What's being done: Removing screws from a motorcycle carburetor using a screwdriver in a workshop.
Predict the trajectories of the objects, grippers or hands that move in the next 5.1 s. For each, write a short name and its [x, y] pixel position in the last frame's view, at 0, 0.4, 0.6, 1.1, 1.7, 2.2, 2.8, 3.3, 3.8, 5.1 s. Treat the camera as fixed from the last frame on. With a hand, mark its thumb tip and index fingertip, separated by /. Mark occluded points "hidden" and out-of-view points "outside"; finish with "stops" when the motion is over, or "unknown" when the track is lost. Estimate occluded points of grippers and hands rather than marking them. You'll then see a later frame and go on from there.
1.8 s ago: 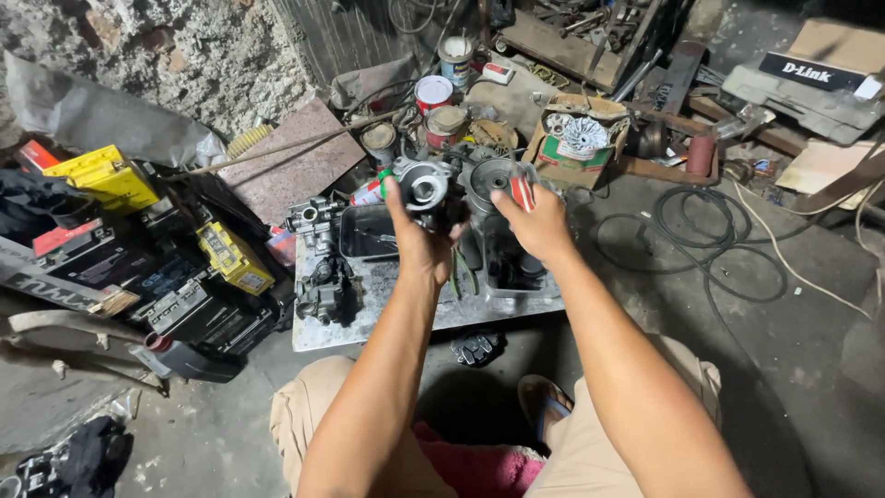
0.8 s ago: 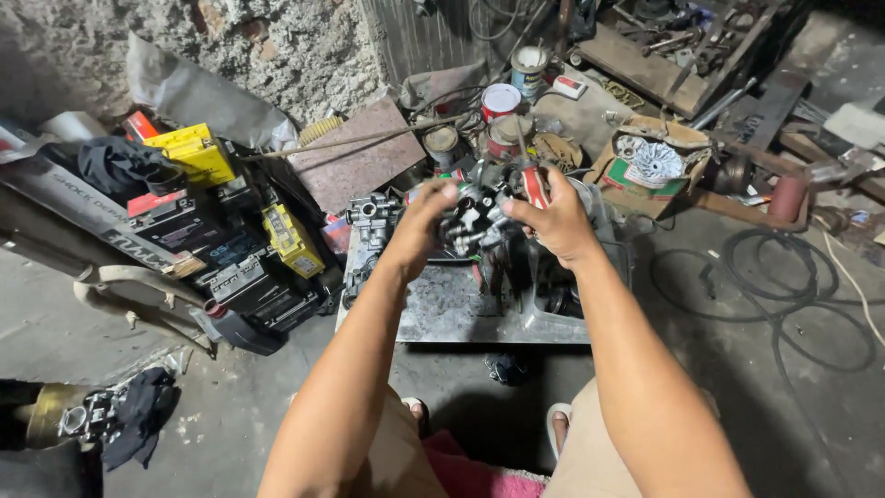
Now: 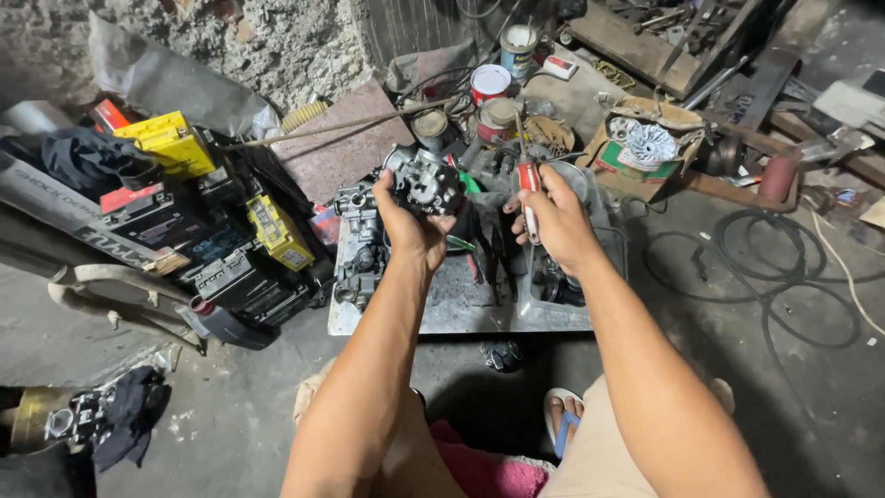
screwdriver with stars-and-stripes handle: [528, 176] [529, 176] [530, 176] [537, 172] [506, 199] [502, 203] [495, 203] [498, 212] [498, 207] [513, 205]
left hand: [381, 161]/[424, 169] [367, 171]/[435, 174] [369, 175]/[441, 174] [389, 151]/[422, 156] [407, 163]/[411, 174] [406, 162]/[412, 175] [397, 163]/[391, 179] [402, 171]/[392, 187] [408, 178]/[404, 189] [422, 168]/[424, 184]
right hand: [524, 191]/[518, 173] [529, 192]/[518, 176] [529, 190]/[518, 176] [533, 189]/[538, 178] [514, 211]/[512, 187] [507, 218]/[505, 195] [515, 215]/[517, 199] [521, 203]/[512, 220] [513, 218]/[514, 210] [534, 202]/[534, 208]

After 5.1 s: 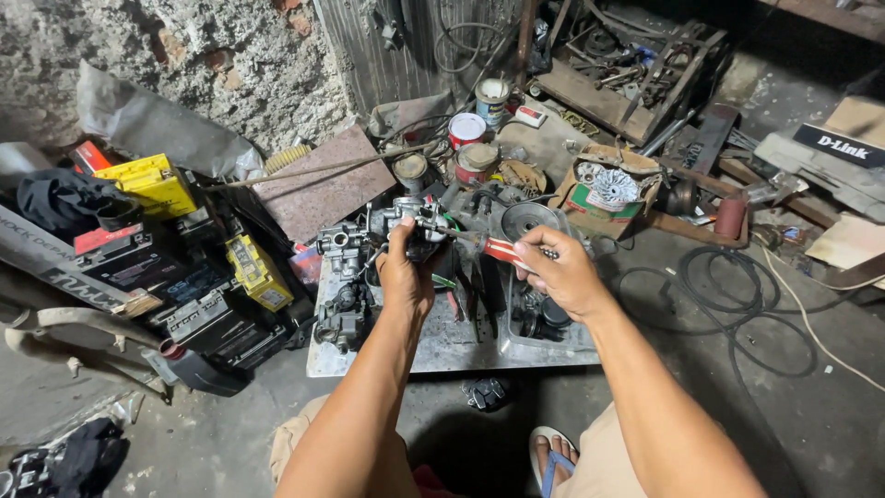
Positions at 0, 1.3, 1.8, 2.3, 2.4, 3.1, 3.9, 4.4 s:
right hand: [517, 244]/[517, 250] [533, 234]/[526, 243] [549, 221]/[519, 240] [522, 243]/[525, 227] [537, 231]/[525, 230] [528, 234]/[516, 240] [527, 235]/[526, 228] [528, 238]/[528, 234]

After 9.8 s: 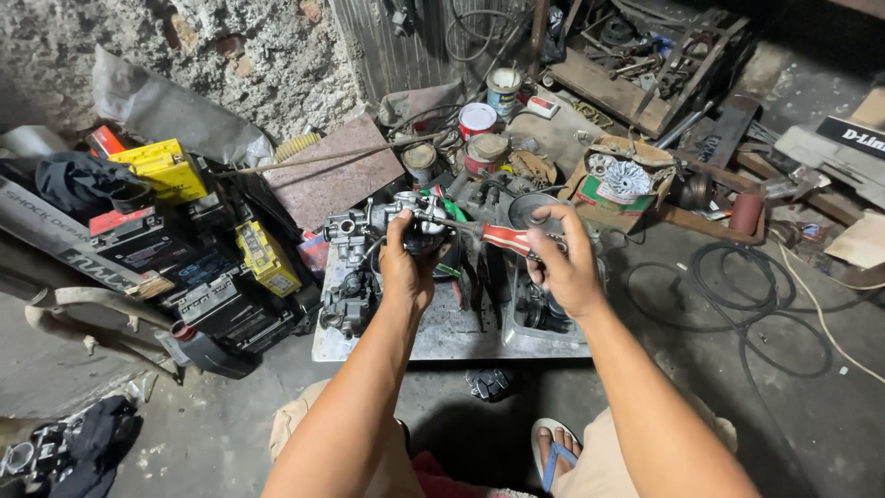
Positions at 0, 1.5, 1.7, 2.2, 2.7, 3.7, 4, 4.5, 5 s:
right hand: [533, 230]/[535, 214] [542, 223]/[531, 218] [537, 223]/[542, 212] [536, 226]/[539, 211] [537, 228]/[542, 211] [542, 223]/[526, 222] [538, 227]/[536, 214] [559, 209]/[533, 233] [541, 216]/[538, 217]

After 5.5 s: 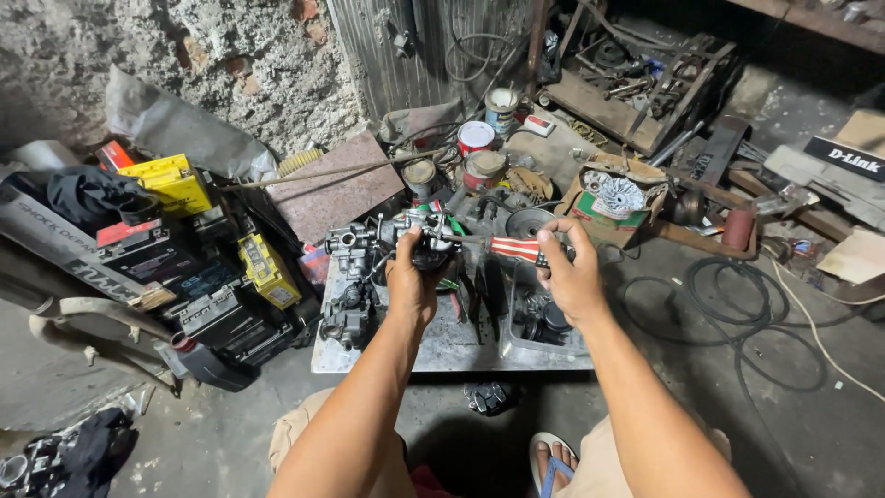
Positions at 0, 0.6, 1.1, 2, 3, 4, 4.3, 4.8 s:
right hand: [542, 233]/[541, 229] [532, 241]/[523, 240] [532, 244]/[537, 235] [540, 234]/[545, 234] [533, 239]/[537, 224] [540, 238]/[533, 229] [531, 242]/[533, 233] [532, 243]/[544, 226]

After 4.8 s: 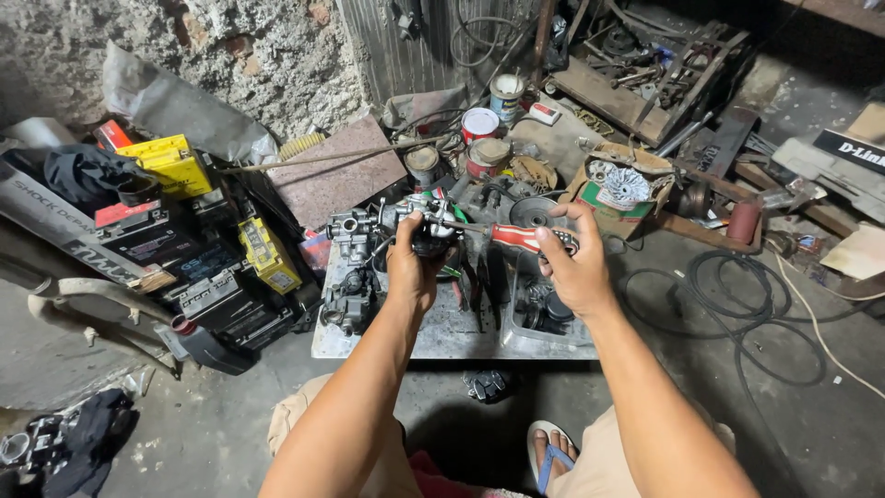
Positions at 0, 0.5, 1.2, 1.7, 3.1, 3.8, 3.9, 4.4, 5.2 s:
right hand: [539, 231]/[551, 214] [544, 223]/[548, 214] [540, 230]/[556, 212] [544, 228]/[532, 234] [542, 230]/[543, 216] [555, 225]/[533, 231] [567, 222]/[531, 232] [549, 224]/[542, 226] [541, 224]/[544, 215]

